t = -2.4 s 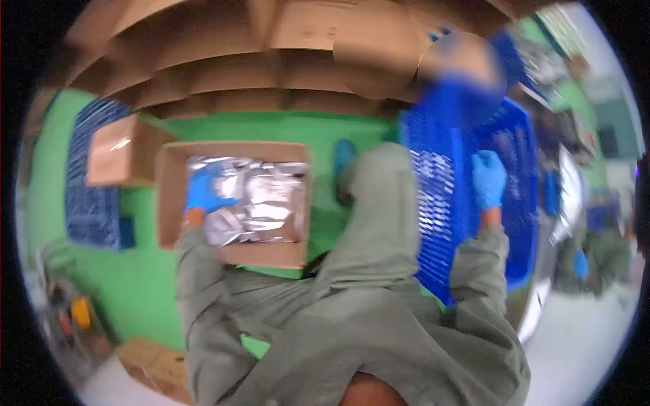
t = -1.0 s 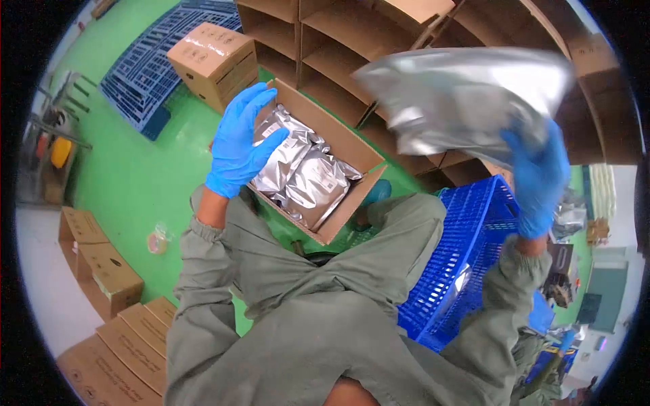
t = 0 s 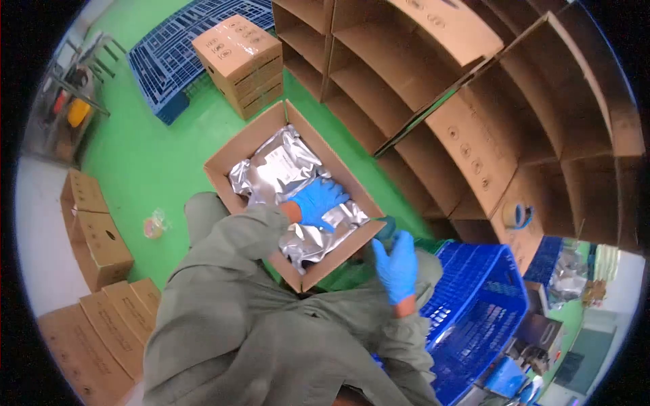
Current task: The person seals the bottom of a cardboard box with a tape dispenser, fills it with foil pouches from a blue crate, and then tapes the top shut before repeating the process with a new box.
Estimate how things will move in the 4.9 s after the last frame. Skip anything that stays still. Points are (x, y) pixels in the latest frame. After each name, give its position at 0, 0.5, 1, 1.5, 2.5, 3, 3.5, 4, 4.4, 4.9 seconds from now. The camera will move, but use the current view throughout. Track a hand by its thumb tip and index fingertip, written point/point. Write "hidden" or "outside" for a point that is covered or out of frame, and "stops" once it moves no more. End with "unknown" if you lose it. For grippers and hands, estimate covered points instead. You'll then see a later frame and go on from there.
brown cardboard box: (292, 195) (296, 195) (282, 201) (293, 192) (284, 187) (278, 184) (293, 181) (301, 188) (293, 194) (293, 195)
blue tape dispenser: (518, 215) (518, 215) (518, 215) (518, 215) (518, 215) (518, 215) (518, 215) (522, 219) (517, 204) (323, 219)
silver foil pouch: (323, 225) (296, 197) (296, 197) (296, 197) hidden hidden hidden hidden hidden hidden
left hand: (328, 224)/(340, 190) (280, 214)/(252, 179) (288, 237)/(267, 189) (287, 229)/(268, 193) (320, 180)/(324, 157) (297, 216)/(302, 188) (299, 217)/(303, 192) (296, 215)/(302, 190) (297, 213)/(303, 190) (293, 207)/(303, 192)
right hand: (371, 247)/(394, 231) (304, 232)/(317, 219) (265, 130)/(286, 95) (295, 199)/(307, 171) (307, 207)/(322, 184) (359, 86)/(355, 80) (320, 128)/(322, 126) (519, 210)/(521, 204) (508, 208)/(526, 201) (319, 240)/(331, 205)

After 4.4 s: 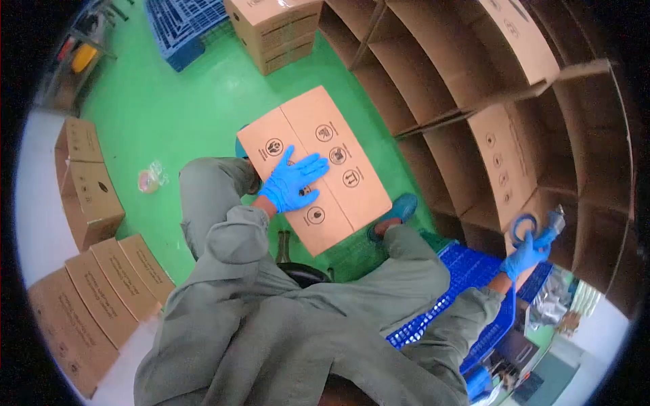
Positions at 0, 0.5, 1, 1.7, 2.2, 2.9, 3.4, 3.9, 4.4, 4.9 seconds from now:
brown cardboard box: (315, 168) (313, 169) (313, 166) (313, 166) (315, 166) (334, 183) (351, 200) (351, 194) (340, 185) (315, 169)
blue tape dispenser: (534, 229) (346, 204) (344, 209) (296, 140) (300, 143) (362, 253) (356, 254) (344, 228) (482, 235) (528, 235)
left hand: (316, 190)/(326, 167) (311, 183)/(324, 168) (325, 172)/(330, 178) (271, 90)/(267, 93) (293, 104)/(288, 103) (368, 185)/(364, 151) (369, 187)/(367, 154) (369, 186)/(366, 153) (368, 184)/(364, 150) (325, 131)/(298, 99)
right hand: (525, 232)/(542, 229) (337, 226)/(358, 190) (330, 225)/(355, 194) (286, 150)/(310, 117) (296, 147)/(303, 133) (362, 259)/(363, 248) (345, 242)/(347, 240) (346, 231)/(360, 229) (485, 246)/(491, 246) (530, 225)/(536, 225)

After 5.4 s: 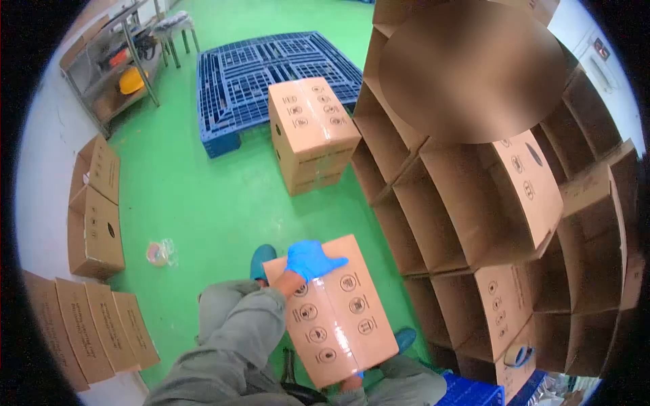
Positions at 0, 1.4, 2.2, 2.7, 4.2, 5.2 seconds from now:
brown cardboard box: (331, 310) (322, 95) (317, 93) stops
brown cardboard box: hidden hidden hidden (418, 304) (362, 340) (368, 343)
silver foil pouch: hidden hidden hidden hidden outside (326, 286)
left hand: (346, 263)/(319, 254) (338, 123)/(353, 87) outside (348, 360)/(314, 352) (331, 398)/(331, 380) (320, 387)/(328, 382)
right hand: (351, 338)/(338, 331) (347, 306)/(367, 301) (355, 313)/(368, 309) (449, 398)/(456, 387) outside outside

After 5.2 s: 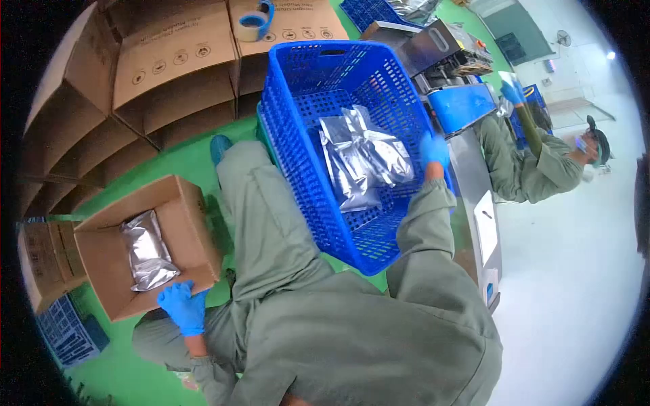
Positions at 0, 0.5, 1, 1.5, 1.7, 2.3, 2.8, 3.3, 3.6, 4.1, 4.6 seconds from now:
brown cardboard box: (147, 247) (141, 253) (140, 253) (142, 249) (145, 247) (141, 256) (138, 261) (138, 253) (145, 246) (144, 250) (141, 256)
silver foil pouch: (384, 150) (375, 142) (127, 97) (176, 234) stops
silver foil pouch: hidden hidden hidden hidden (367, 159) (368, 145) (147, 122) (138, 255) stops
silver foil pouch: hidden hidden hidden hidden hidden hidden hidden hidden (362, 155) (362, 142) (287, 39)
right hand: (421, 132)/(424, 140) (397, 146)/(399, 135) (131, 143)/(117, 82) (230, 113)/(224, 97) (400, 124)/(406, 126) (383, 141)/(383, 130) (144, 120)/(146, 64) (152, 297)/(144, 286) (380, 111)/(386, 109) (374, 169)/(368, 163) (336, 78)/(358, 49)

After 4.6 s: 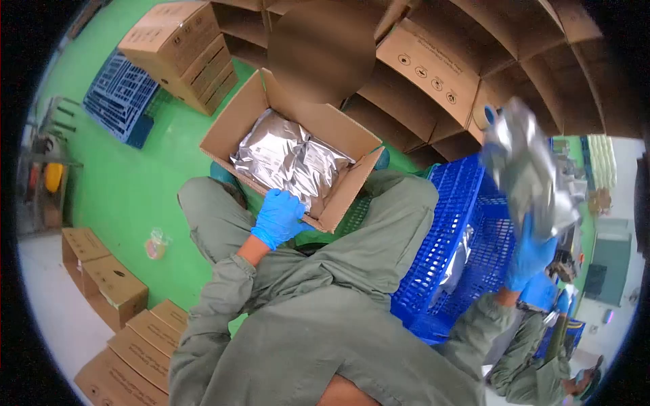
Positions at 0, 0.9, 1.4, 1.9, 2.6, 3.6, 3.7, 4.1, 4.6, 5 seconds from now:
silver foil pouch: (528, 173) (301, 171) (321, 171) (317, 170) (317, 170) (317, 170) (317, 170) (317, 170) (317, 170) hidden
silver foil pouch: hidden (458, 251) (455, 249) (522, 165) (265, 146) stops
silver foil pouch: hidden hidden hidden hidden hidden (460, 254) (460, 254) (465, 243) (498, 126) (304, 158)
left hand: (308, 231)/(298, 215) (303, 190)/(327, 152) (324, 191)/(321, 162) (321, 210)/(312, 197) (312, 212)/(298, 211) (308, 208)/(307, 199) (308, 209)/(306, 201) (309, 210)/(297, 210) (307, 203)/(305, 195) (231, 122)/(214, 107)
right hand: (528, 213)/(544, 209) (485, 264)/(485, 270) (452, 260)/(445, 257) (524, 192)/(539, 182) (246, 165)/(254, 147) (488, 245)/(487, 247) (475, 270)/(469, 272) (468, 238)/(472, 235) (512, 163)/(537, 152) (369, 153)/(374, 138)

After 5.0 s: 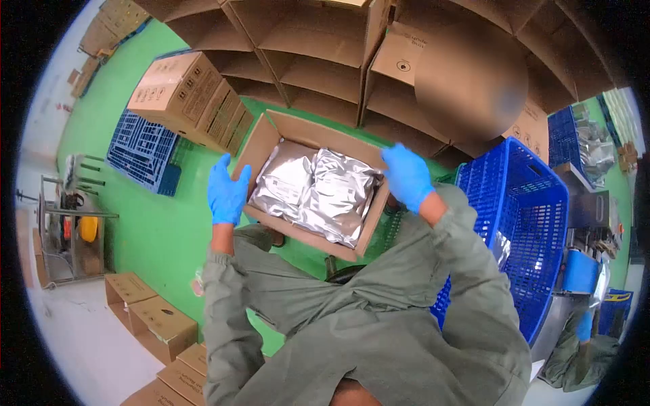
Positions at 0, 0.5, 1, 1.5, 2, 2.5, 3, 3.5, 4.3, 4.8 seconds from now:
brown cardboard box: (313, 185) (313, 187) (313, 186) (311, 182) (303, 192) (305, 184) (289, 192) (299, 184) (317, 176) (304, 179)
blue tape dispenser: (502, 104) (502, 104) (502, 104) (502, 104) (502, 104) (502, 104) (502, 104) (502, 104) (503, 95) (515, 93)
left hand: (247, 168)/(228, 157) (314, 214)/(270, 184) (325, 224)/(298, 198) unknown
right hand: (385, 174)/(387, 158) (332, 218)/(336, 204) (273, 164)/(270, 137) (322, 176)/(321, 163) (327, 200)/(321, 174) (325, 194)/(322, 167) (266, 136)/(272, 130) (271, 133)/(278, 131) (471, 95)/(476, 92) (503, 105)/(509, 95)

